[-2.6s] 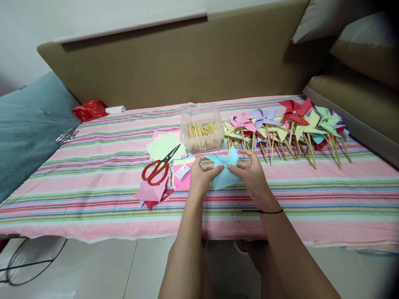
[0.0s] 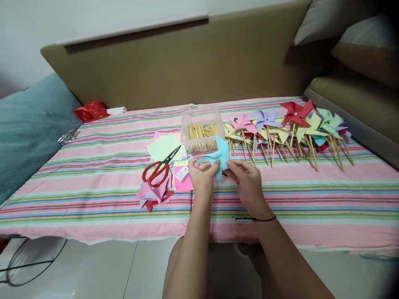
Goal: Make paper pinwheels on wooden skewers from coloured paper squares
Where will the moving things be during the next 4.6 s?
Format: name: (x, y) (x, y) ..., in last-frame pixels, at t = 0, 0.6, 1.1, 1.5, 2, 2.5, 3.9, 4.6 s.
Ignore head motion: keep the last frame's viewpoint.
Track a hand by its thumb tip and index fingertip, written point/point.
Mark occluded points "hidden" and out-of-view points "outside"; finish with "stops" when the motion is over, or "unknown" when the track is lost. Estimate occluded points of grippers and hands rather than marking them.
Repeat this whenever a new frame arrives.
light blue paper pinwheel: (220, 161) (224, 160) (225, 159) (223, 160) (227, 163) (221, 174) (198, 164) (221, 162)
left hand: (220, 159)/(199, 157) (225, 160)/(204, 159) (225, 160)/(204, 158) (222, 160)/(202, 158) (223, 164)/(209, 160) (224, 174)/(207, 165) (196, 163)/(179, 161) (220, 164)/(202, 157)
right hand: (228, 162)/(228, 164) (227, 161)/(231, 163) (228, 162)/(231, 163) (226, 161)/(245, 155) (230, 163)/(244, 151) (222, 174)/(230, 156) (235, 159)/(233, 162) (230, 166)/(230, 164)

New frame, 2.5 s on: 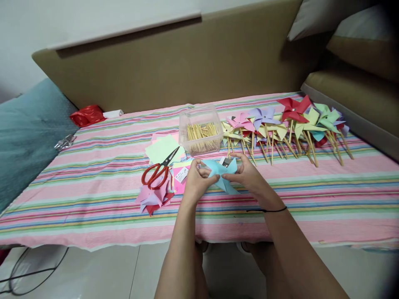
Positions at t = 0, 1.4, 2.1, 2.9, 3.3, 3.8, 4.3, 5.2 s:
light blue paper pinwheel: (221, 174) (197, 166) (220, 162) stops
left hand: (224, 175)/(206, 166) (195, 165)/(178, 163) (219, 164)/(201, 158) stops
right hand: (222, 175)/(229, 156) (234, 158)/(233, 161) (229, 166)/(229, 164) (225, 164)/(224, 165) (226, 163)/(225, 165) (226, 163)/(225, 166) (225, 163)/(225, 166) (224, 165)/(231, 163)

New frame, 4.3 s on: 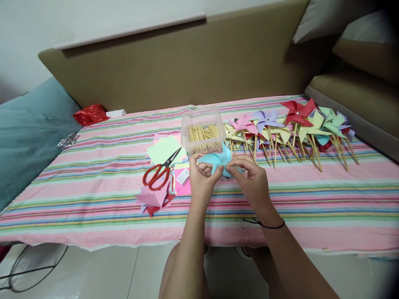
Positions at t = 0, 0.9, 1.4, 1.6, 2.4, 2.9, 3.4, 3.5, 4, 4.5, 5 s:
light blue paper pinwheel: (221, 162) (222, 164) (226, 168) (226, 169) (227, 170) (227, 169) (198, 162) (191, 161) (176, 163) (166, 164) (169, 166)
left hand: (224, 166)/(205, 157) (224, 168)/(205, 159) (226, 172)/(221, 172) (227, 174)/(221, 173) (228, 175)/(223, 174) (229, 175)/(222, 172) (198, 162)/(195, 161) (191, 160)/(187, 161) (175, 162)/(175, 165) (163, 163)/(166, 160) (166, 161)/(168, 160)
right hand: (228, 166)/(228, 169) (226, 168)/(234, 165) (227, 170)/(240, 148) (226, 172)/(240, 147) (227, 173)/(239, 149) (229, 170)/(240, 151) (231, 163)/(237, 151) (232, 162)/(237, 151) (200, 133)/(198, 134) (192, 145)/(196, 144) (204, 110)/(198, 110)

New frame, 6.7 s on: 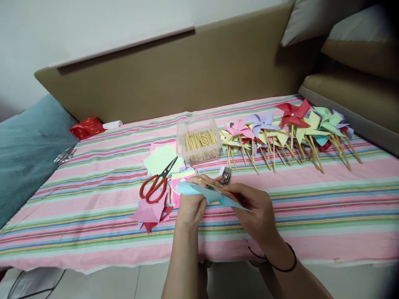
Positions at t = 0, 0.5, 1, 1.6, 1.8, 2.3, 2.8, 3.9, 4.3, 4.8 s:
light blue paper pinwheel: (209, 195) (209, 197) (208, 198) (208, 197) (207, 197) (204, 198) (202, 202) (202, 202) (221, 167) (206, 166)
wooden skewer: (219, 190) (219, 191) (218, 192) (218, 192) (218, 193) (214, 195) (215, 196) (215, 197) (229, 189) (223, 190)
metal thumbtack: hidden hidden hidden hidden hidden hidden hidden hidden (219, 169) (210, 168)
left hand: (208, 186)/(204, 189) (210, 188)/(202, 192) (207, 186)/(202, 192) (206, 188)/(201, 192) (206, 190)/(200, 192) (204, 189)/(197, 194) (200, 184)/(200, 186) (200, 183)/(201, 193) (224, 174)/(220, 176) (208, 166)/(203, 178)
right hand: (225, 195)/(220, 195) (222, 194)/(217, 196) (222, 196)/(217, 197) (222, 195)/(217, 196) (222, 197)/(214, 195) (219, 201)/(211, 199) (223, 201)/(216, 201) (221, 201)/(214, 201) (227, 182)/(227, 193) (226, 194)/(225, 200)

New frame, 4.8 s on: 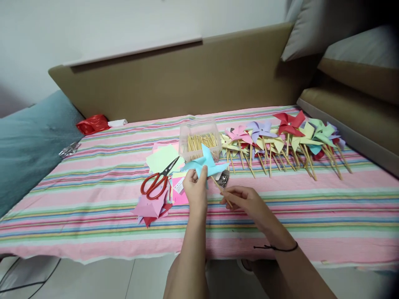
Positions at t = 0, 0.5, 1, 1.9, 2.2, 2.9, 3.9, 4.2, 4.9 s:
light blue paper pinwheel: (206, 165) (202, 166) (201, 167) (210, 156) (208, 159) (210, 165) (208, 162) (203, 164) (207, 159)
metal thumbtack: (209, 167) (202, 166) (201, 167) (210, 157) (208, 160) hidden (208, 163) (207, 162) (207, 159)
left hand: (207, 165)/(202, 177) (213, 171)/(204, 169) (212, 172)/(203, 170) (207, 170)/(209, 166) (208, 170)/(208, 169) (212, 169)/(212, 176) (214, 171)/(213, 171) (211, 171)/(207, 169) (204, 168)/(201, 168)
right hand: (223, 193)/(222, 198) (224, 203)/(227, 211) (223, 205)/(226, 212) (228, 196)/(228, 198) (227, 197)/(227, 200) (227, 200)/(227, 204) (224, 203)/(225, 209) (222, 207)/(228, 215) (224, 199)/(227, 206)

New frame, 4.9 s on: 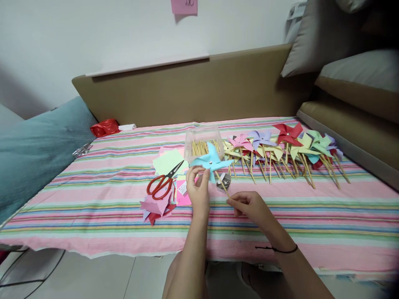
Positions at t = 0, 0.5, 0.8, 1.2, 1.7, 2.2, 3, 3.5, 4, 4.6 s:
light blue paper pinwheel: (211, 162) (216, 161) (217, 160) (221, 161) (219, 157) (207, 154) (264, 133) (262, 141) stops
wooden skewer: (223, 184) (226, 183) (225, 183) (227, 186) (226, 179) (222, 174) (272, 152) (266, 162) stops
metal thumbtack: (211, 163) (216, 161) (217, 161) (221, 162) (219, 157) (208, 155) hidden hidden hidden hidden
bright pink paper square: (183, 196) (183, 196) (183, 196) (183, 196) (183, 196) (183, 196) (183, 196) (183, 196) (186, 194) (184, 183)
left hand: (208, 170)/(205, 171) (210, 171)/(203, 172) (216, 174)/(211, 173) (221, 175)/(217, 175) (213, 171)/(212, 172) (227, 174)/(225, 177) (210, 171)/(212, 173) (181, 179)/(178, 178) (188, 186)/(185, 183) (178, 184)/(170, 178)
right hand: (226, 199)/(229, 207) (228, 199)/(230, 205) (227, 199)/(229, 205) (226, 201)/(227, 206) (228, 195)/(230, 202) (230, 188)/(230, 194) (271, 157)/(278, 170) (243, 178)/(239, 181) (194, 202)/(192, 203) (202, 189)/(200, 189)

